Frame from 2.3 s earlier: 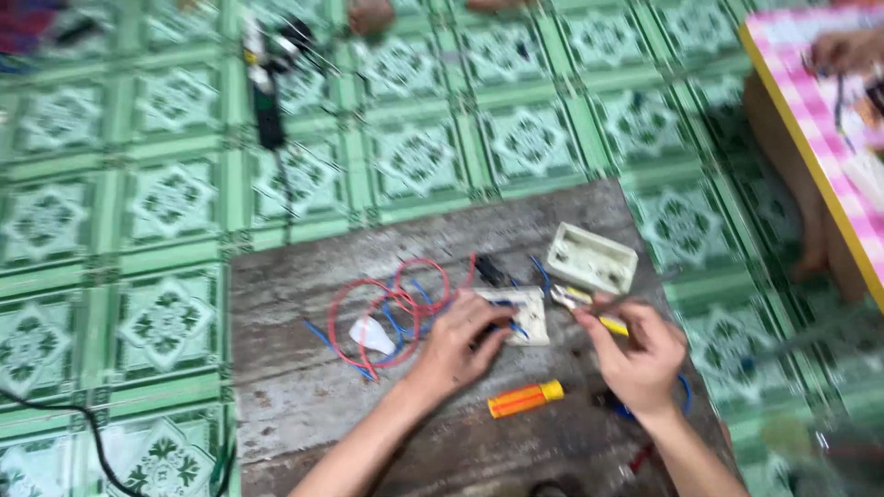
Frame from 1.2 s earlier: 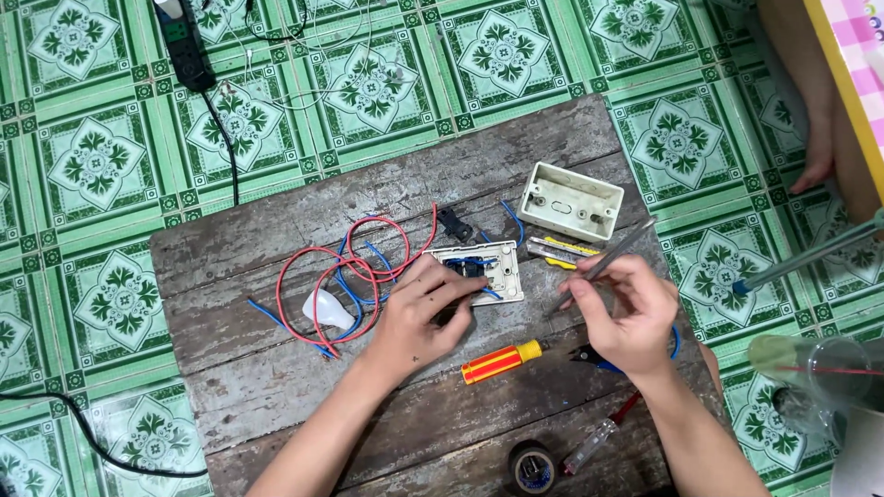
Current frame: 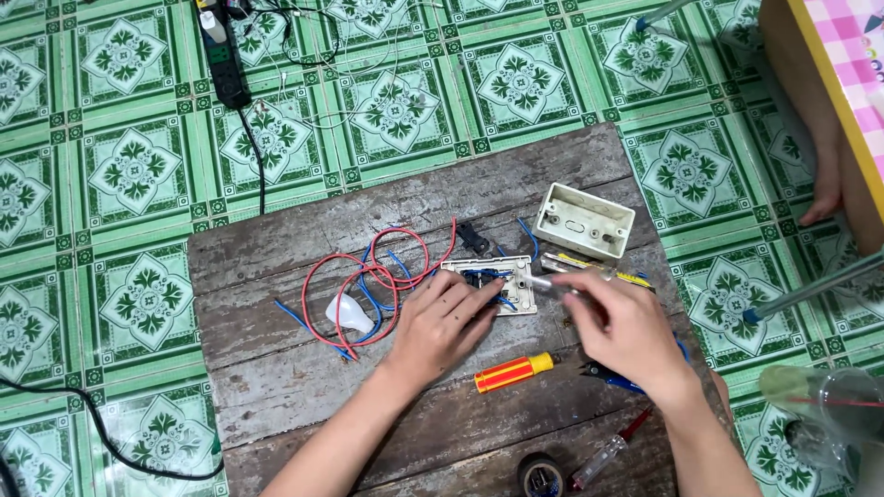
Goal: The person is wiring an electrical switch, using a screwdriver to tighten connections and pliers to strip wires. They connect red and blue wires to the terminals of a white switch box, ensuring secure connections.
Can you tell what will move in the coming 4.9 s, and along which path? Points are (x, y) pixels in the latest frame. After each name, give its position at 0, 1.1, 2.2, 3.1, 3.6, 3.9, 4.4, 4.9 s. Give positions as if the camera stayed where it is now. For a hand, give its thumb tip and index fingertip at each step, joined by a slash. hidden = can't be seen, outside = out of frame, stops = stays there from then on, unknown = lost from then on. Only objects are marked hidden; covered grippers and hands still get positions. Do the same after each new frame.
metal screwdriver shaft: (555, 287) (560, 304) stops
right hand: (568, 302)/(552, 284) (551, 307)/(547, 301) (543, 303)/(543, 309) (546, 302)/(547, 311) (539, 303)/(536, 305) (544, 305)/(538, 309) (538, 307)/(537, 312) (536, 303)/(535, 311)

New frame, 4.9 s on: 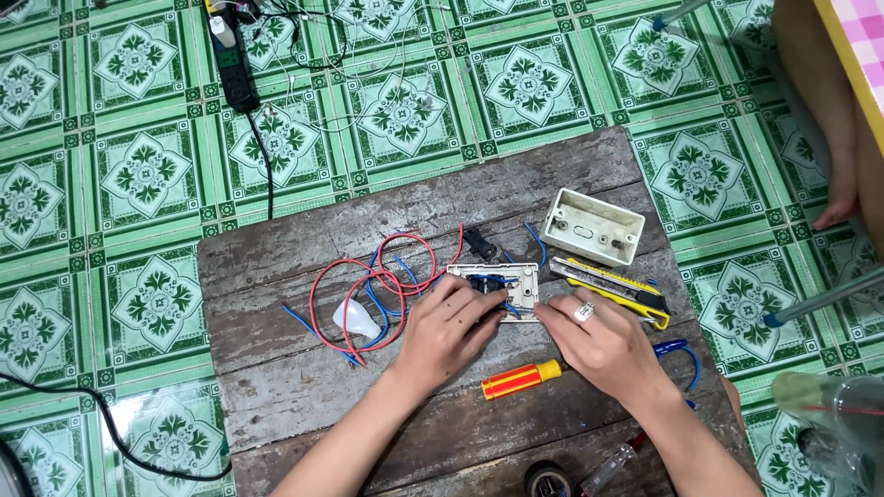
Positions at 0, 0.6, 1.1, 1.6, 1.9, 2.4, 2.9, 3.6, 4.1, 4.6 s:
right hand: (544, 310)/(543, 318) (542, 309)/(541, 314) (538, 311)/(537, 314) (535, 311)/(532, 311) (534, 313)/(532, 312) (530, 310)/(531, 309) (526, 312)/(527, 310) stops

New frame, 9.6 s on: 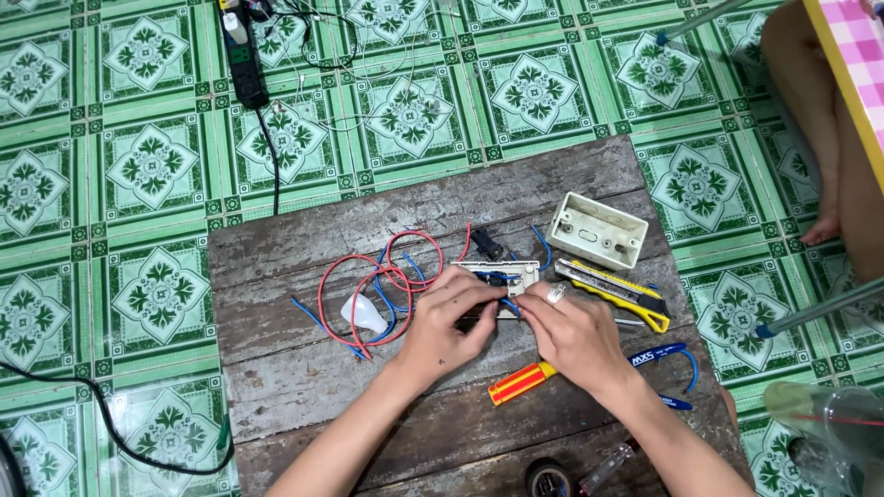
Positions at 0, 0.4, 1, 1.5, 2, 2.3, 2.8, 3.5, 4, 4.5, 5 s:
metal screwdriver shaft: (570, 312) (575, 304) (604, 285) (595, 306) (564, 340) stops
small black switch module: (488, 243) (488, 243) (488, 243) (488, 243) (488, 243) (488, 243) (488, 243) (488, 243) (488, 216) (541, 322) (540, 321)
left hand: (496, 300)/(505, 297) (494, 305)/(503, 297) (491, 312)/(505, 299) (498, 333)/(514, 280) (494, 327)/(501, 282) (488, 321)/(493, 277) (490, 314)/(493, 282) (472, 259)/(500, 246) (488, 236)/(492, 222) (557, 361)/(554, 334) (542, 346)/(533, 328)
right hand: (522, 305)/(518, 306) (532, 308)/(527, 306) (622, 289)/(610, 287) (572, 292)/(578, 295) (565, 304)/(567, 293) (569, 329)/(555, 316) (592, 340)/(587, 323) (598, 356)/(598, 353) (628, 330)/(630, 317) (610, 343)/(601, 327) (542, 352)/(541, 345)

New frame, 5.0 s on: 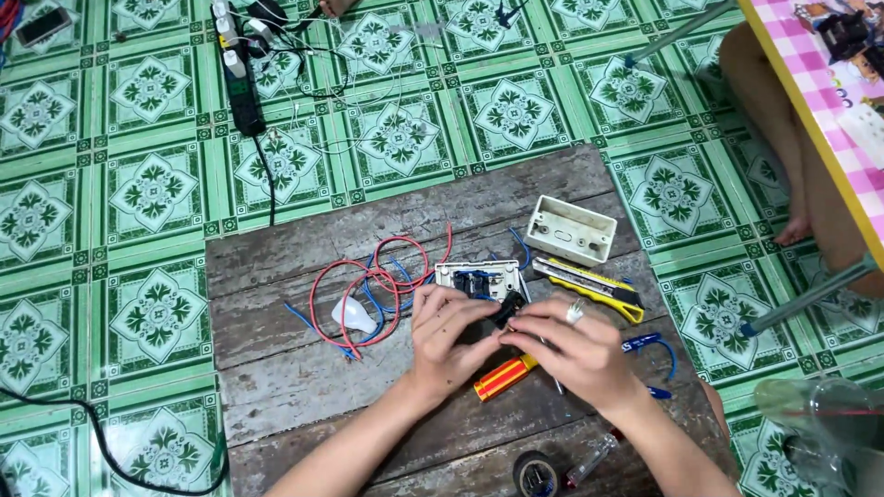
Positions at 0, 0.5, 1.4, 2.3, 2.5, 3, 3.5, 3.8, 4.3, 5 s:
white switch plate with blue wires: (478, 287) (478, 287) (478, 287) (478, 287) (478, 287) (478, 287) (483, 289) (496, 302) stops
small black switch module: (510, 308) (509, 313) (516, 322) (514, 324) (514, 320) (522, 320) (551, 295) (559, 287) stops
left hand: (509, 327)/(500, 311) (510, 330)/(494, 314) (510, 338)/(501, 317) (509, 344)/(499, 321) (507, 338)/(497, 317) (511, 327)/(495, 293) (497, 317)/(483, 267) (520, 330)/(484, 276) (521, 327)/(467, 282) (517, 334)/(482, 264)
right hand: (508, 331)/(506, 324) (511, 325)/(506, 311) (517, 347)/(521, 338) (519, 343)/(515, 334) (537, 338)/(528, 326) (531, 329)/(533, 311) (551, 307)/(550, 274) (573, 291)/(557, 264) (587, 275)/(569, 260) (586, 289)/(569, 273)

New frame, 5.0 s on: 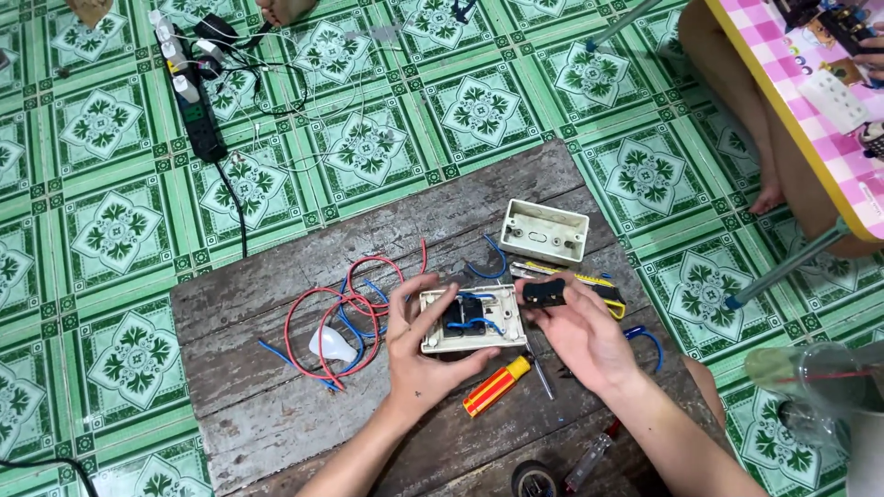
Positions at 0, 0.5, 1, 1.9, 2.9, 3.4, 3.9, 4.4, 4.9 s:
white switch plate with blue wires: (471, 319) (467, 311) (475, 306) (483, 306) (474, 291) stops
small black switch module: (544, 293) (517, 303) (498, 304) (502, 307) (501, 301) (497, 305) (495, 302) stops
left hand: (497, 349)/(452, 283) (485, 348)/(403, 271) (486, 351)/(430, 271) (486, 348)/(464, 281) (475, 326)/(471, 323) stops
right hand: (563, 293)/(545, 278) (524, 322)/(529, 299) (504, 340)/(514, 306) (500, 336)/(517, 296) (505, 327)/(522, 292) (503, 327)/(520, 295) (499, 325)/(514, 295) stops

